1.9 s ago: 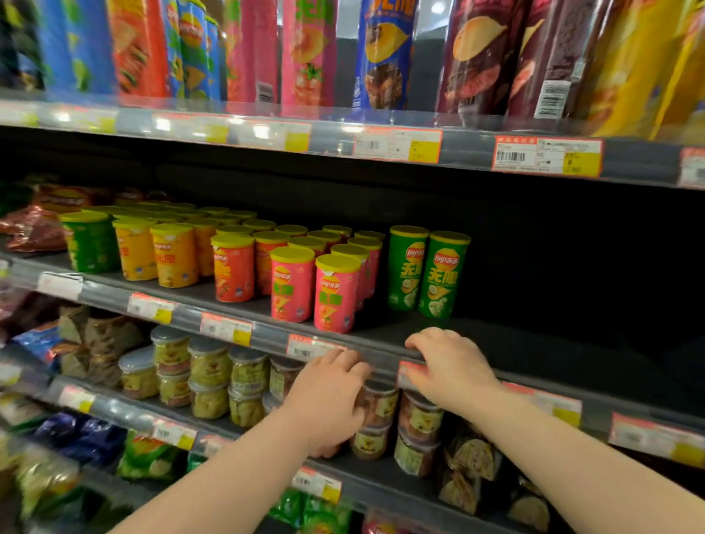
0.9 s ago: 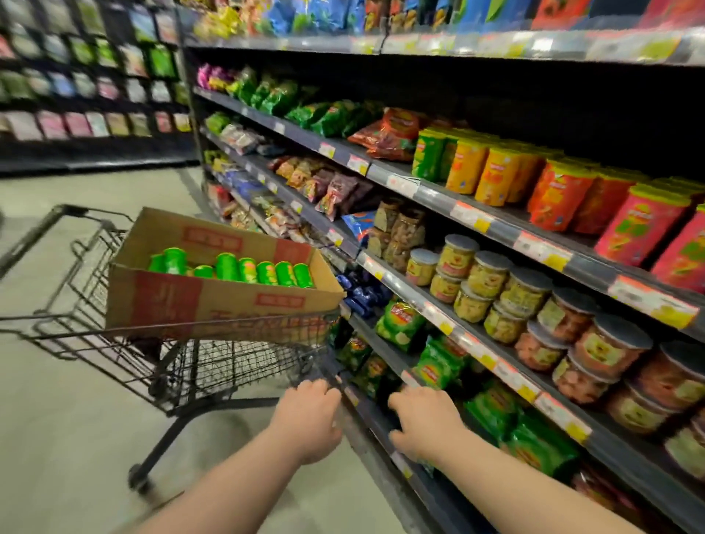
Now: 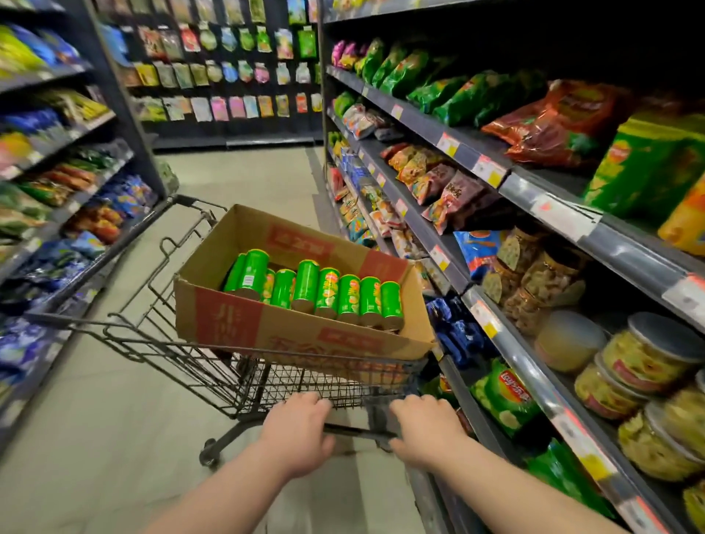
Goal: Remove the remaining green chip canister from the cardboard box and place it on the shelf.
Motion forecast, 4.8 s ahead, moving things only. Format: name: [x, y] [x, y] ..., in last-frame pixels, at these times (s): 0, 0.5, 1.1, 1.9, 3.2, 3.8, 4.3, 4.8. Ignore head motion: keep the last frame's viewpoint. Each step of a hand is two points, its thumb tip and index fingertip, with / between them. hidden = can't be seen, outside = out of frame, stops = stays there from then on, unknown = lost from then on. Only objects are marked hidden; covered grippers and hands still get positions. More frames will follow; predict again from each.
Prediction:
green Lay's chip canister: [327, 292] [327, 292] [327, 292] [327, 292] [319, 294] [341, 280] [352, 284] [397, 357]
green Lay's chip canister: [306, 284] [306, 284] [306, 284] [306, 284] [297, 287] [315, 268] [326, 270] [377, 333]
left hand: [333, 431]/[330, 402] [324, 370]/[318, 355] [278, 294]/[281, 280] [295, 289]/[290, 283] [306, 292]/[288, 292] [325, 273]/[313, 274] [330, 275]/[328, 275] [376, 345]/[378, 332]
right hand: [393, 434]/[396, 411] [368, 373]/[369, 354] [323, 306]/[331, 294] [328, 295]/[335, 292] [310, 296]/[329, 297] [328, 284]/[349, 284] [337, 287]/[363, 287] [378, 357]/[410, 362]

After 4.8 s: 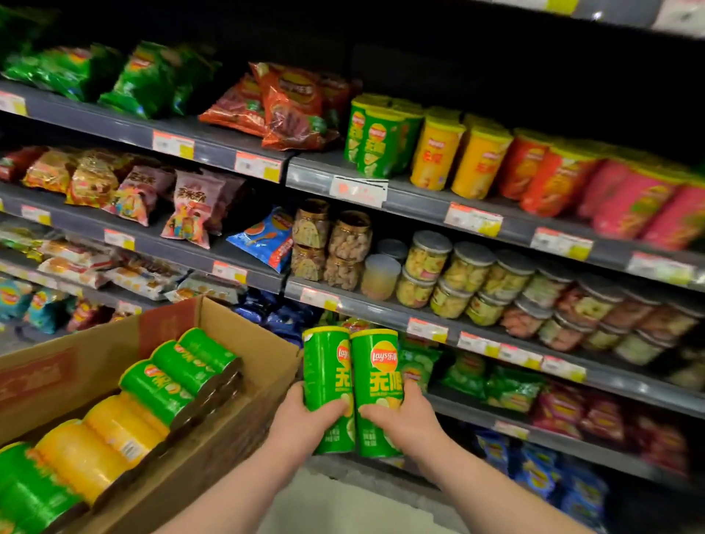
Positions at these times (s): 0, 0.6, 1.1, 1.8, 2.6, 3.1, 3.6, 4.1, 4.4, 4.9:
green Lay's chip canister: [378, 391] outside outside outside outside outside outside outside outside outside
green Lay's chip canister: [329, 389] [633, 486] outside outside outside outside outside outside outside outside
left hand: [352, 400]/[324, 387] [675, 520]/[604, 469] outside outside outside outside outside outside outside outside
right hand: [361, 408]/[384, 383] outside/[700, 514] outside outside outside outside [700, 215]/outside outside outside outside

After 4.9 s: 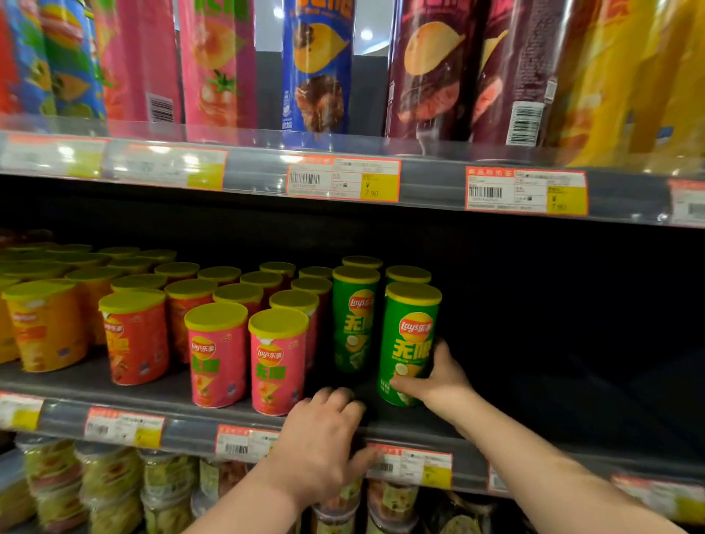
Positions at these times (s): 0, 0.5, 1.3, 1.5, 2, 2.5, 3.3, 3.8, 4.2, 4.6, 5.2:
green Lay's chip canister: [407, 344] [406, 322] [405, 317] [401, 318] [403, 324] [399, 319] [404, 315] [410, 311] stops
left hand: [386, 451]/[368, 396] [381, 455]/[360, 425] [382, 452]/[358, 427] [385, 440]/[364, 398] [382, 455]/[361, 428] [381, 454]/[359, 430] [384, 444]/[366, 407] [375, 436]/[362, 393] [371, 475]/[374, 404] outside/[336, 523] outside
right hand: [388, 380]/[417, 342] [390, 358]/[409, 328] [398, 327]/[440, 291] [379, 304]/[401, 247] [360, 302]/[360, 268] [368, 291]/[390, 232] [389, 344]/[415, 325] [396, 379]/[412, 363] [405, 441]/[417, 412] outside/[391, 531] outside

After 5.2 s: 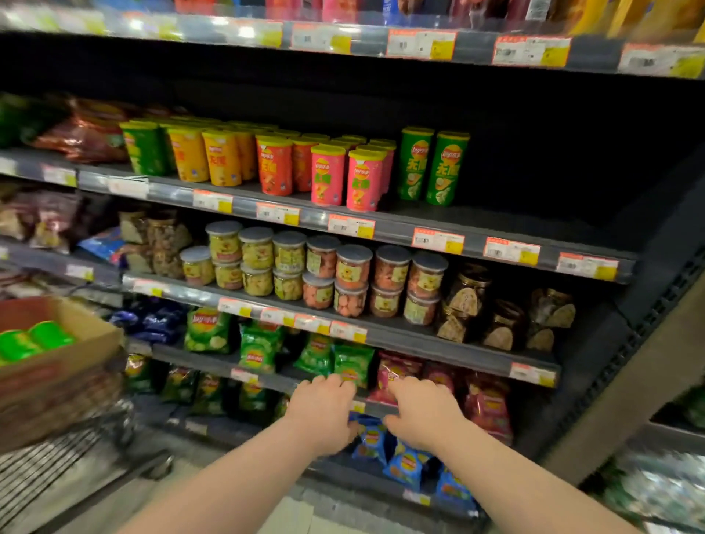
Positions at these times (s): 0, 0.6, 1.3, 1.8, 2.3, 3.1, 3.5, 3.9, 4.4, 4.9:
green Lay's chip canister: [16, 346] [16, 346] [16, 346] [16, 346] [16, 346] [16, 346] outside outside outside [28, 323]
left hand: [359, 420]/[347, 389] [205, 509]/[193, 480] outside outside outside outside outside outside outside outside
right hand: [385, 411]/[391, 393] [242, 486]/[250, 459] outside outside outside outside/[11, 348] [0, 367]/[18, 357] outside/[13, 364] outside/[9, 370] [12, 335]/[41, 324]

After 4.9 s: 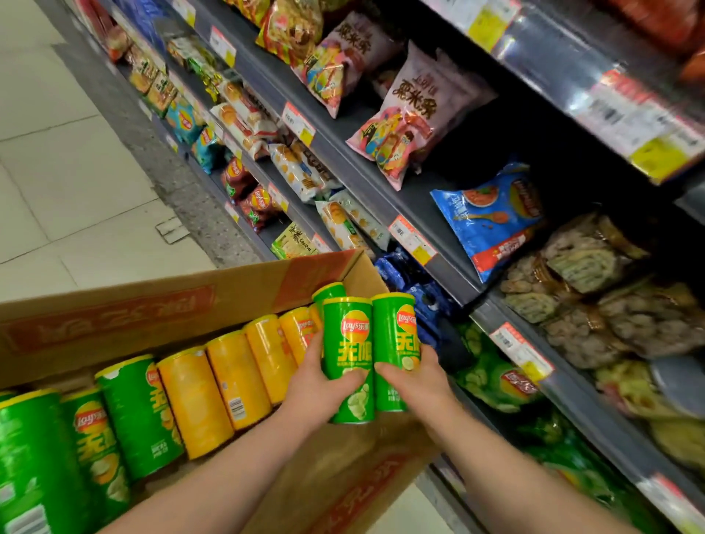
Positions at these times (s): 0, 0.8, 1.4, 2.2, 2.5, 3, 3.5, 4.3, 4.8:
green Lay's chip canister: [397, 350] outside hidden hidden hidden hidden hidden hidden hidden
green Lay's chip canister: [348, 359] outside hidden hidden hidden hidden hidden hidden hidden
left hand: [368, 374]/[328, 326] outside unknown
right hand: [377, 365]/[404, 350] outside unknown

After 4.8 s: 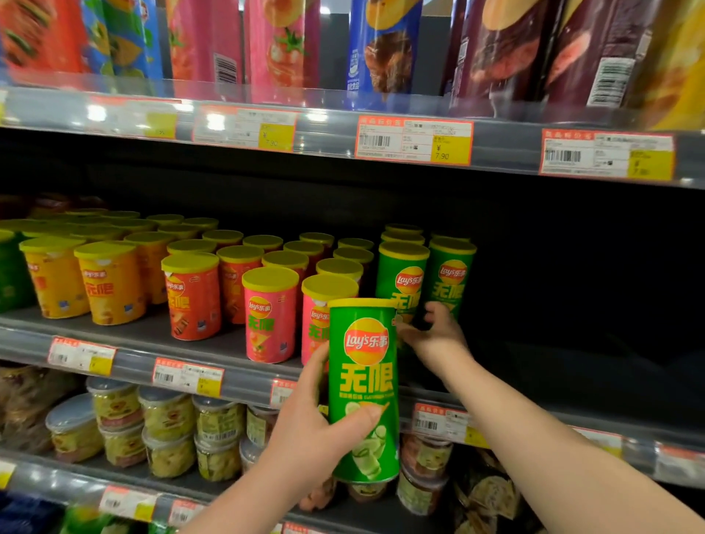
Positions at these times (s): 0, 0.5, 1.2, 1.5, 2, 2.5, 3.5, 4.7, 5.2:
green Lay's chip canister: [363, 390] [455, 333] [456, 311] [456, 306] [453, 306] [477, 314] hidden hidden hidden
left hand: [381, 411]/[340, 337] [461, 369]/[435, 299] [432, 419]/[411, 360] [435, 412]/[401, 375] [423, 410]/[407, 358] [353, 447]/[354, 389] outside outside outside
right hand: [393, 321]/[422, 303] [440, 342]/[455, 317] [438, 336]/[465, 309] [439, 332]/[458, 311] [443, 347]/[462, 321] [397, 400]/[392, 369] outside outside outside

